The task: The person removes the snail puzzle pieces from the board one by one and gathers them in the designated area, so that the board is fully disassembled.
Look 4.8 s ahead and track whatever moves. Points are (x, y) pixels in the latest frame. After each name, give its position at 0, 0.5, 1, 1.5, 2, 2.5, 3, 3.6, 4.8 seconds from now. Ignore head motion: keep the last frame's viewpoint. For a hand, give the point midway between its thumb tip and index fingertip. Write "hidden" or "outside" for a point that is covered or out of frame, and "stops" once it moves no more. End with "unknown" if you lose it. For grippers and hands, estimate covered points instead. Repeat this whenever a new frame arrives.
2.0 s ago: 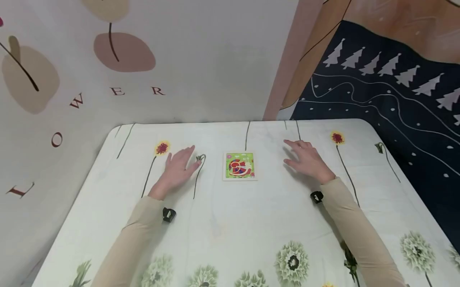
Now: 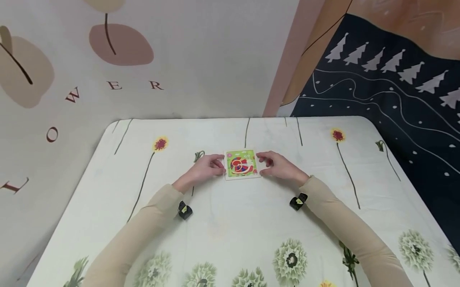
left hand: (218, 164) (224, 169) stops
right hand: (253, 164) (252, 163) (246, 156) (231, 156) (226, 154) (224, 154) (224, 155) (225, 156) (228, 151)

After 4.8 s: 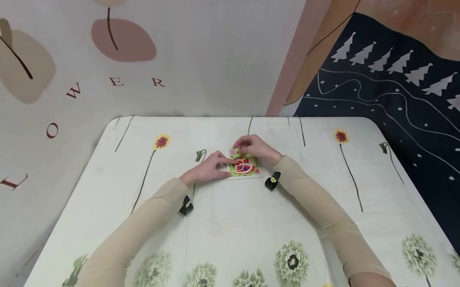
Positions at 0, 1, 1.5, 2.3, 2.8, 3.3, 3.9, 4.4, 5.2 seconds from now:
green corner puzzle piece with pink flower: (235, 152) (249, 147) (264, 150) (278, 157) stops
right hand: (231, 150) (245, 143) (260, 145) (273, 153) (273, 152) (274, 151) (262, 147) (247, 147) (236, 151)

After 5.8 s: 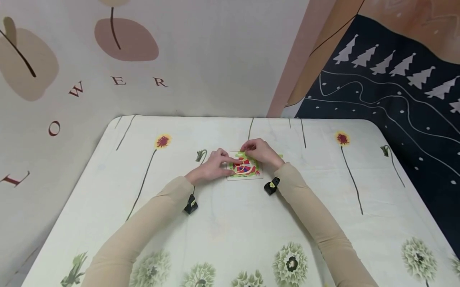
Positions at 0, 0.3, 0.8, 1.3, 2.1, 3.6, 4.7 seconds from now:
green edge puzzle piece with white spots: (243, 155) (243, 155) (243, 155) (243, 154) (244, 154) (264, 157) (287, 156)
right hand: (237, 152) (237, 153) (233, 156) (233, 155) (237, 152) (259, 154) (283, 152)

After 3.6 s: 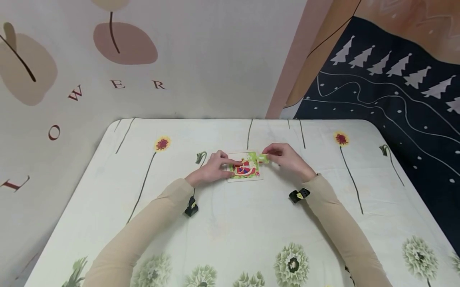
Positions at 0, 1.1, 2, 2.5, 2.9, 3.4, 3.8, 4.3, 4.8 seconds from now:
green edge puzzle piece with white spots: (263, 158) (286, 157) (288, 159) stops
right hand: (258, 155) (283, 153) (285, 155) (286, 154) (281, 151) (268, 153) (265, 155) (263, 154) (253, 153)

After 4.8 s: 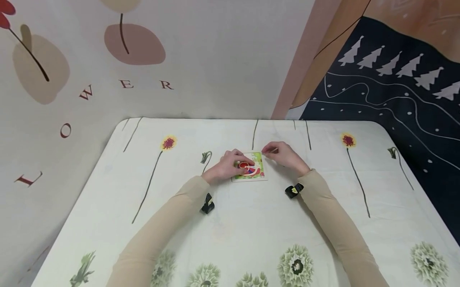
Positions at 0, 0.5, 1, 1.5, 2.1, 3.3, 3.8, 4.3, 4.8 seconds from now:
lime green corner puzzle piece: (257, 157) (257, 157) (257, 157) (257, 156) (257, 156) (270, 158) (279, 159) (287, 160) (295, 160)
right hand: (258, 153) (254, 153) (253, 153) (252, 152) (253, 152) (268, 153) (277, 155) (285, 155) (293, 155)

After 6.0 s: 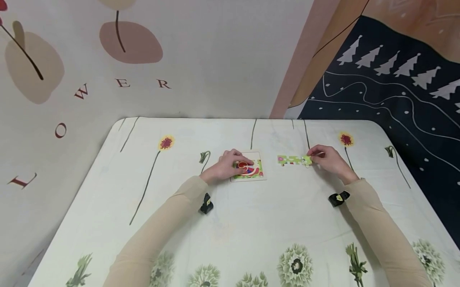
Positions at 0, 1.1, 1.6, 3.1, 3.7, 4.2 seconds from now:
right hand: (304, 156) (303, 156) (302, 155) (259, 157) (253, 160) (254, 161)

